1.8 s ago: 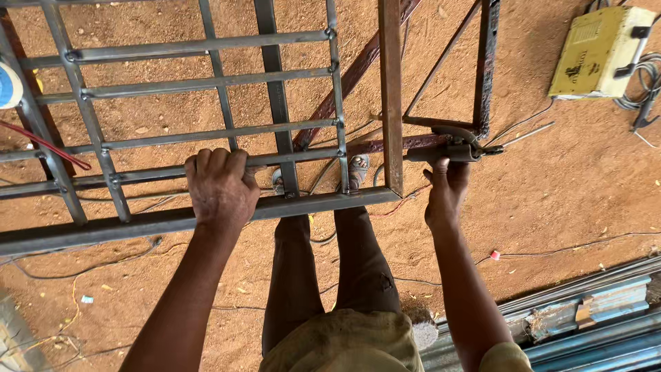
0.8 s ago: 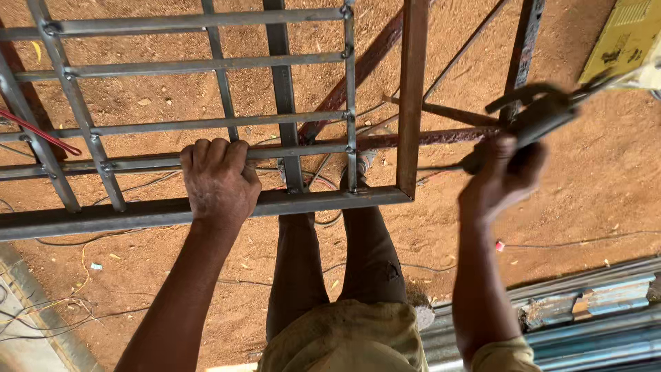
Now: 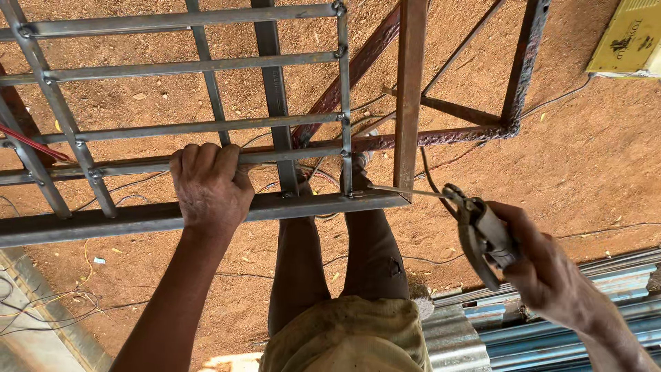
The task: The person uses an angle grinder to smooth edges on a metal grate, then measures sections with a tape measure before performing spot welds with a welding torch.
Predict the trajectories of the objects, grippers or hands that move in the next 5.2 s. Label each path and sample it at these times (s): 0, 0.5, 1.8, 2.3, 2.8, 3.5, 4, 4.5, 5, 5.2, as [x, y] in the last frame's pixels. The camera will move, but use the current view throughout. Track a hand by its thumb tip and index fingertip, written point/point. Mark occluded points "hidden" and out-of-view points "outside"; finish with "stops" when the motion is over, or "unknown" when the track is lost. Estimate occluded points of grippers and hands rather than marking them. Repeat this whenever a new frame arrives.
welding electrode holder: [483, 234] [465, 220] [472, 183] [461, 193] [459, 213] [473, 217] [460, 224] [455, 228] [453, 229] [503, 214]
right hand: [499, 251]/[489, 215] [458, 260]/[473, 196] [462, 225]/[455, 168] [448, 239]/[450, 174] [448, 257]/[448, 186] [453, 259]/[471, 186] [450, 264]/[461, 193] [442, 275]/[452, 198] [440, 277]/[447, 196] [470, 242]/[505, 178]

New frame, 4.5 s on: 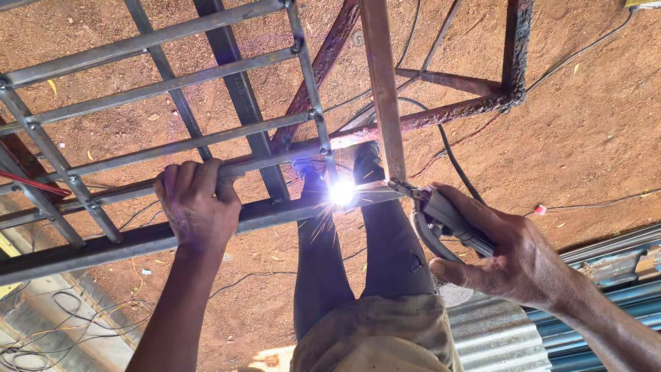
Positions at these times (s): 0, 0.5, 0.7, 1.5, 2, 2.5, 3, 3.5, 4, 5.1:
welding electrode holder: [446, 220] [444, 221] [501, 199] [505, 114] [494, 120] [485, 116] stops
blue tape measure: hidden hidden hidden hidden outside outside outside outside [129, 115] hidden
left hand: [226, 174]/[220, 168] [226, 176]/[219, 166] [224, 178]/[217, 171] [222, 178]/[217, 164] [221, 174]/[213, 169] [220, 184]/[209, 178] [230, 189]/[212, 166] [227, 183]/[206, 168] [210, 194]/[200, 191] [216, 192]/[211, 179]
right hand: [438, 272]/[443, 187] [438, 275]/[438, 185] [468, 233]/[503, 156] [459, 120]/[509, 100] [455, 123]/[484, 109] [450, 192]/[470, 183] outside outside [63, 125]/[64, 95] [224, 186]/[242, 178]

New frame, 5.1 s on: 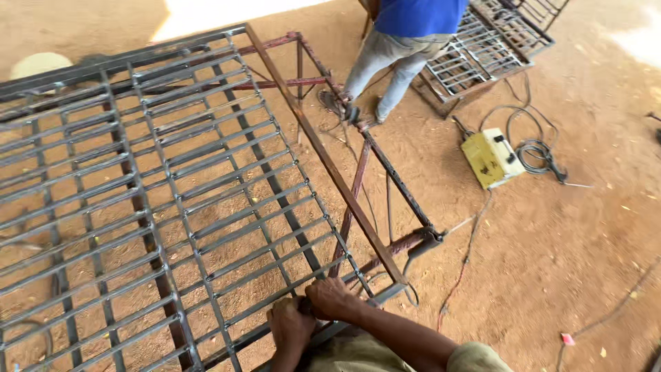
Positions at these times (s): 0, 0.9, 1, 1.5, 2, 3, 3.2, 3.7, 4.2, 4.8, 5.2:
blue tape measure: hidden hidden hidden hidden [324, 358] outside outside [227, 362] [254, 345] [281, 295] [197, 246]
left hand: [306, 310]/[302, 305] [195, 281]/[194, 294] [201, 276]/[194, 285] [202, 271]/[187, 282] [197, 266]/[188, 278] stops
right hand: [308, 310]/[316, 303] [305, 306]/[312, 310] [305, 307]/[313, 312] [298, 320]/[297, 300] [306, 344]/[312, 338] outside/[253, 361] [250, 359]/[259, 352] [217, 347]/[220, 351] [238, 344]/[249, 326] [266, 294]/[280, 278] [183, 252]/[192, 232]

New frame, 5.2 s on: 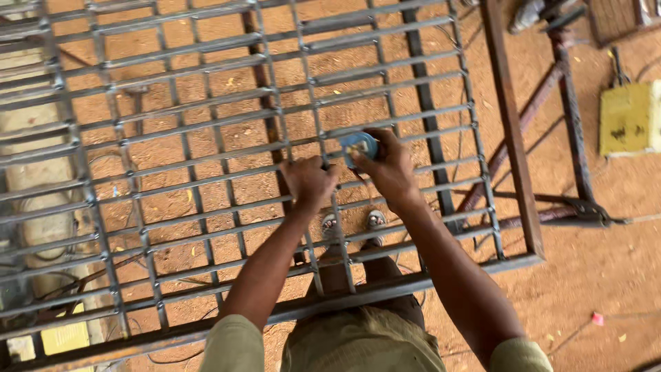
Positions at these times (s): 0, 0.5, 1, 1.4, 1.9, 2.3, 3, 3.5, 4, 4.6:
blue tape measure: [358, 149] [270, 107] [266, 91] stops
left hand: [332, 164]/[322, 175] [337, 170]/[322, 168] [335, 161]/[324, 162] [334, 161]/[321, 173] [332, 162]/[324, 172] [335, 143]/[319, 142] [330, 82]/[316, 93] stops
right hand: [354, 155]/[362, 131] [266, 113]/[274, 96] [267, 93]/[281, 78] [332, 192]/[343, 182] [331, 207]/[341, 203] [335, 213]/[340, 207] stops

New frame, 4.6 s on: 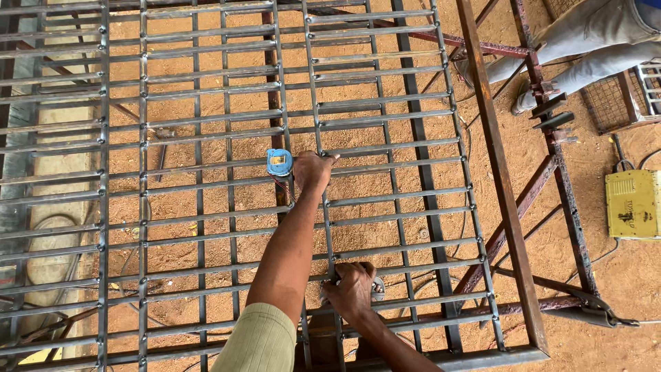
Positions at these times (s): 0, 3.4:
left hand: [334, 156]/[324, 166] [319, 156]/[312, 161]
right hand: [330, 285]/[335, 283] [341, 371]/[347, 369]

